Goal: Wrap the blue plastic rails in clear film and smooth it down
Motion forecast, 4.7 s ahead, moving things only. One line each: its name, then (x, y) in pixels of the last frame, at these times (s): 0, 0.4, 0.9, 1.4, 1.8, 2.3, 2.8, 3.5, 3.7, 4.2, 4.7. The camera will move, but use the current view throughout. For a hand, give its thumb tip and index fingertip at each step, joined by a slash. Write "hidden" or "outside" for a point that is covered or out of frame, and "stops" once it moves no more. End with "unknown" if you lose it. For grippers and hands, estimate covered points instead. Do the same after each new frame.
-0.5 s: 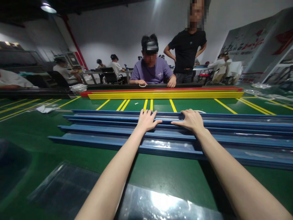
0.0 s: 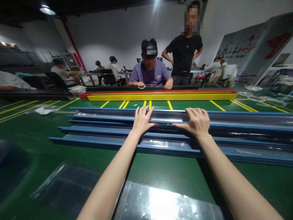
long blue plastic rail: (169, 117) (171, 127) (185, 168) (187, 171) (184, 171) (184, 175) (177, 173) (168, 163) (166, 161) (158, 160) (146, 161)
left hand: (158, 124)/(153, 107) (157, 134)/(152, 114) (170, 181)/(162, 150) (179, 189)/(167, 153) (178, 188)/(168, 153) (197, 207)/(180, 161) (182, 199)/(170, 158) (168, 183)/(161, 152) (161, 180)/(156, 149) (147, 176)/(144, 148) (133, 174)/(131, 145)
right hand: (175, 123)/(184, 111) (190, 137)/(202, 117) (213, 189)/(228, 161) (215, 189)/(226, 164) (213, 190)/(222, 163) (232, 198)/(240, 169) (215, 190)/(224, 165) (196, 174)/(203, 154) (189, 172)/(197, 153) (173, 171)/(185, 155) (160, 172)/(172, 157)

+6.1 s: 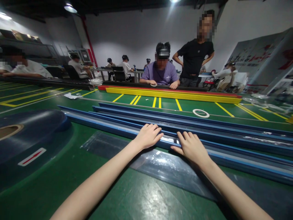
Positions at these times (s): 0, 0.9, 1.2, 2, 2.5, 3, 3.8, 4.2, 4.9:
long blue plastic rail: (158, 136) (144, 133) (139, 131) (129, 130) (121, 128) (117, 126) (109, 125) (107, 124) (115, 126)
left hand: (164, 135)/(162, 130) (145, 126)/(144, 127) (147, 123)/(143, 128) (162, 133)/(160, 131) (162, 134)/(161, 131) (164, 138)/(166, 132) (162, 136)/(162, 130) (163, 137)/(164, 130) (165, 137)/(165, 130)
right hand: (172, 146)/(177, 133) (224, 149)/(225, 146) (214, 147)/(218, 150) (176, 140)/(179, 139) (209, 146)/(211, 146) (193, 141)/(197, 145) (173, 137)/(177, 140) (176, 136)/(179, 140) (197, 145)/(194, 137)

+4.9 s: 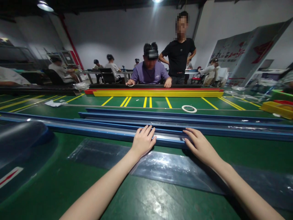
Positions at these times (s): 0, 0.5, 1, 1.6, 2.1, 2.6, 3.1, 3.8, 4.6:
long blue plastic rail: (103, 131) (112, 130) (113, 132) (115, 131) (115, 131) (113, 131) (113, 131) (115, 131) (116, 126)
clear plastic film strip: (179, 170) (179, 170) (180, 170) (182, 170) (187, 150) (182, 139) (178, 136) stops
left hand: (156, 136)/(156, 129) (155, 137)/(156, 129) (155, 137)/(155, 129) (154, 138)/(155, 131) (155, 142)/(150, 139) (138, 126)/(139, 128) (124, 119)/(121, 119) (155, 145)/(159, 140) (152, 141)/(155, 136)
right hand: (186, 140)/(183, 133) (189, 169)/(188, 160) (189, 178)/(189, 162) (189, 164)/(189, 159) (200, 146)/(196, 144) (195, 147)/(192, 136) (190, 147)/(188, 136) (185, 152)/(181, 139) (210, 141)/(211, 145)

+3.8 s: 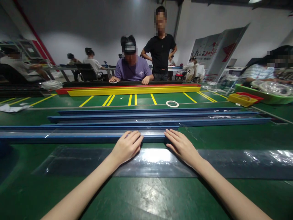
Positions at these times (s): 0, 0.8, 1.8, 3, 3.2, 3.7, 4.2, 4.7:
long blue plastic rail: (92, 134) (93, 128) (94, 127) (76, 145) (75, 147) (73, 146) (71, 149) (70, 151)
left hand: (139, 142)/(143, 137) (136, 139)/(139, 134) (134, 138)/(134, 132) (134, 141)/(132, 137) (135, 140)/(132, 136) (157, 145)/(160, 136) (150, 144)/(152, 135) (153, 142)/(151, 137)
right hand: (168, 145)/(164, 133) (188, 132)/(189, 135) (182, 137)/(178, 135) (182, 138)/(179, 135) (182, 139)/(180, 137) (169, 147)/(163, 137) (179, 140)/(179, 136) (181, 141)/(178, 140)

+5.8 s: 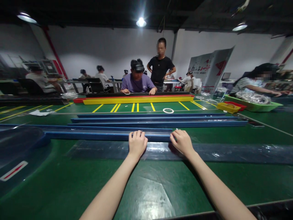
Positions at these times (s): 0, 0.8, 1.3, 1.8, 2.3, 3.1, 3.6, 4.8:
clear plastic film strip: (153, 130) (150, 130) (150, 130) (150, 130) (151, 131) (149, 130) (147, 130) (143, 129)
left hand: (145, 137)/(145, 135) (152, 143)/(155, 135) (152, 143)/(156, 136) (151, 142)/(155, 136) (151, 142)/(154, 136) (149, 141)/(151, 134) (150, 142)/(154, 133) (145, 139)/(146, 133)
right hand: (171, 135)/(171, 138) (161, 145)/(156, 138) (160, 145)/(155, 138) (161, 144)/(156, 137) (170, 134)/(171, 138) (168, 137)/(166, 135) (164, 140)/(163, 137) (167, 138)/(165, 133)

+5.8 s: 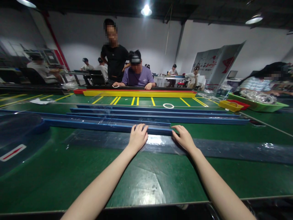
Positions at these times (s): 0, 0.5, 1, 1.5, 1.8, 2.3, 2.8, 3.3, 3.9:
clear plastic film strip: (140, 121) (140, 122) (139, 122) (138, 122) (138, 122) (136, 121) (134, 122) (133, 122) (131, 121)

